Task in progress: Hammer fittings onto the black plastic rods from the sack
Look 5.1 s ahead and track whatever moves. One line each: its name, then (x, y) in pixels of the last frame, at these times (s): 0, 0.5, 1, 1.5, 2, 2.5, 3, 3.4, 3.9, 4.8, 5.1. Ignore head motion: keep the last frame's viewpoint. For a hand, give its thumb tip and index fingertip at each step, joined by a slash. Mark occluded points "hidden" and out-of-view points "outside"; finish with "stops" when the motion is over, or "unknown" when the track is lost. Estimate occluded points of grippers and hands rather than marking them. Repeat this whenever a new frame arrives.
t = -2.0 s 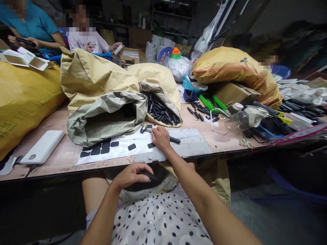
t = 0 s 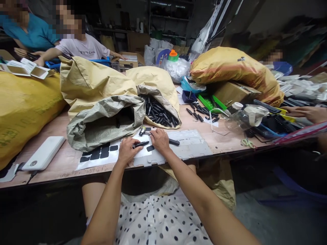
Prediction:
small hammer with black handle: (159, 137) (160, 148) (161, 149) (164, 136) (162, 136) (161, 135) (161, 136) (161, 136) (161, 135) (160, 148) (163, 147)
black plastic rod: hidden hidden hidden hidden hidden hidden hidden (116, 124) (140, 142) stops
left hand: (140, 146)/(140, 143) (140, 146)/(140, 144) (141, 146)/(140, 145) (141, 147)/(141, 144) (144, 152)/(144, 151) (146, 180)/(146, 178) unknown
right hand: (151, 135)/(149, 133) (150, 143)/(145, 138) (152, 146)/(145, 140) (156, 133)/(151, 129) (154, 133)/(152, 131) (153, 132)/(153, 131) (153, 133)/(152, 132) (153, 133)/(152, 131) (153, 132)/(152, 131) (152, 145)/(144, 138) (154, 142)/(148, 135)

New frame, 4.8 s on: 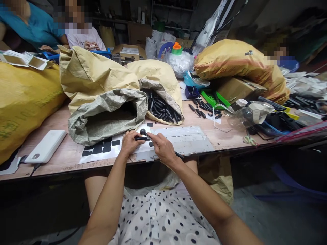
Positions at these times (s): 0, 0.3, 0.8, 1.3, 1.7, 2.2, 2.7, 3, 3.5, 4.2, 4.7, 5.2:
small hammer with black handle: (161, 144) (164, 143) (167, 131) (166, 130) (166, 131) (165, 131) (166, 131) (166, 131) (166, 131) (161, 145) (165, 148) (167, 134)
black plastic rod: (142, 138) (143, 138) (142, 138) (149, 169) hidden hidden hidden hidden hidden hidden hidden hidden
black plastic rod: hidden hidden hidden hidden hidden hidden hidden (128, 121) (140, 138) stops
left hand: (143, 141)/(141, 139) (143, 141)/(141, 139) (143, 140)/(141, 139) (149, 169)/(149, 167) (149, 174)/(147, 173) (131, 111)/(133, 113) (131, 117)/(129, 116) (134, 122)/(133, 118) (142, 140)/(143, 136) stops
right hand: (153, 141)/(145, 134) (156, 138)/(149, 131) (160, 127)/(157, 124) (159, 127)/(158, 126) (158, 127)/(158, 126) (159, 128)/(158, 126) (159, 128)/(158, 126) (158, 128)/(158, 126) (159, 127)/(158, 126) (152, 141)/(145, 134) (157, 142)/(149, 135) (160, 129)/(156, 125)

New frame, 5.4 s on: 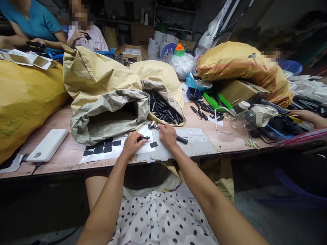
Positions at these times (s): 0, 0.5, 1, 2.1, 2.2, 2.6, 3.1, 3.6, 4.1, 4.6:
small hammer with black handle: (168, 134) (166, 134) (166, 133) (166, 134) (166, 134) (166, 133) (166, 142) (164, 146) (162, 147) (167, 141)
black plastic rod: (143, 138) (152, 180) hidden hidden hidden hidden hidden hidden hidden hidden
black plastic rod: hidden hidden hidden (126, 113) (128, 112) (142, 138) stops
left hand: (144, 139)/(144, 139) (151, 179)/(151, 180) (149, 173)/(151, 173) (128, 116)/(127, 115) (130, 119)/(128, 117) (141, 141)/(142, 138) stops
right hand: (160, 130)/(156, 126) (159, 130)/(157, 127) (159, 130)/(157, 128) (159, 131)/(157, 129) (159, 131)/(157, 129) (159, 130)/(157, 129) (157, 136)/(151, 130) (154, 141)/(147, 135) (152, 141)/(145, 135) (158, 135)/(153, 129)

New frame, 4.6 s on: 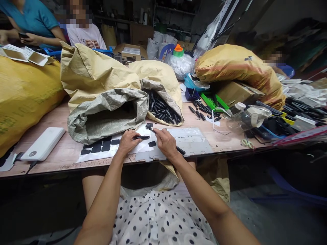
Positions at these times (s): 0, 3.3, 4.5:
small hammer with black handle: (166, 140) (164, 134) (165, 134)
left hand: (140, 139)/(141, 137) (134, 115)/(131, 114) (142, 140)/(142, 138)

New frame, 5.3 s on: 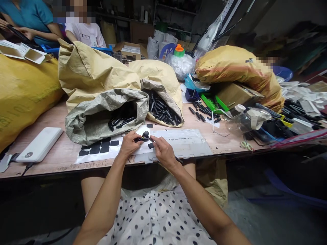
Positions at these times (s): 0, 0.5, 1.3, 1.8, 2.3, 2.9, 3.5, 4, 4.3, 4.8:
small hammer with black handle: (162, 148) (164, 148) (165, 136) (165, 137) (164, 137) (164, 136) (164, 137) (163, 142) (161, 146) (162, 146)
black plastic rod: (141, 140) (141, 139) (142, 140) (148, 182) (144, 175) hidden hidden hidden hidden hidden
black plastic rod: hidden hidden hidden hidden hidden (110, 124) (138, 139) stops
left hand: (142, 141)/(143, 138) (141, 140)/(143, 139) (142, 141)/(143, 139) (149, 189)/(150, 186) (147, 178)/(150, 177) (115, 124)/(107, 125) (140, 141)/(140, 139) stops
right hand: (155, 142)/(148, 136) (156, 144)/(148, 136) (157, 133)/(153, 129) (156, 133)/(154, 131) (156, 133)/(154, 131) (156, 133)/(154, 131) (156, 133)/(154, 131) (155, 136)/(150, 133) (152, 140)/(147, 136) (153, 141)/(148, 135)

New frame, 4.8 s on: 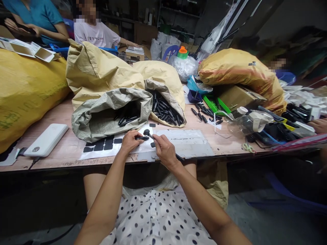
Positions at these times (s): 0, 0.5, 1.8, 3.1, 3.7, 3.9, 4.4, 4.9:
small hammer with black handle: (163, 146) (168, 139) (165, 136) (165, 135) (163, 145) (163, 146) (165, 147) (168, 135)
black plastic rod: (142, 137) (142, 138) (147, 173) hidden hidden hidden hidden hidden
left hand: (142, 140)/(142, 138) (142, 140)/(142, 139) (150, 179)/(151, 176) (143, 139)/(143, 137) stops
right hand: (155, 141)/(150, 135) (160, 133)/(155, 128) (158, 131)/(155, 129) (158, 131)/(155, 128) (155, 139)/(149, 135) (154, 140)/(148, 135) (156, 141)/(151, 136) (161, 130)/(157, 127)

